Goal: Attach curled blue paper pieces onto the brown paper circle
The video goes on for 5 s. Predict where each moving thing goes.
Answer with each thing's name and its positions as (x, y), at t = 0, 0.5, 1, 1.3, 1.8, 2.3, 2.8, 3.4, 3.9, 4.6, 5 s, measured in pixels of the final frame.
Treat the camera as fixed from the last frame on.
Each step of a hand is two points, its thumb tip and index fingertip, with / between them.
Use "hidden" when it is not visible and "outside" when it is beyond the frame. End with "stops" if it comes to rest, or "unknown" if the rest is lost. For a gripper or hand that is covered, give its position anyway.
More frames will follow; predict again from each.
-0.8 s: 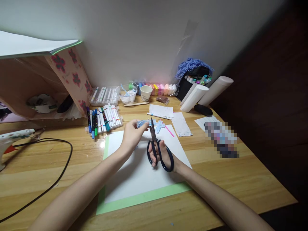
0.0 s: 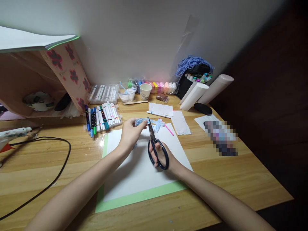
black-handled scissors: (155, 144) (168, 131) (171, 130) (158, 142) (157, 144) (156, 144) (155, 145) (162, 137) (168, 131) (159, 142) (157, 144)
small blue paper strip: (141, 122) (147, 127) (157, 129) (146, 119) (149, 123) (148, 122) (148, 123) (152, 123) (158, 127) (146, 119) (149, 123)
left hand: (148, 120)/(145, 125) (157, 127)/(152, 131) (158, 127)/(154, 130) (147, 117)/(143, 119) (151, 121)/(148, 123) (152, 121)/(148, 123) (151, 122)/(148, 123) (153, 123)/(149, 126) (160, 131)/(157, 133) (147, 117)/(143, 119) (150, 121)/(147, 124)
right hand: (157, 142)/(149, 151) (158, 130)/(157, 133) (166, 125)/(161, 131) (167, 135)/(149, 148) (163, 140)/(149, 152) (162, 140)/(148, 152) (156, 143)/(148, 152) (158, 132)/(151, 140) (158, 132)/(159, 134) (160, 133)/(150, 147) (162, 137)/(149, 152)

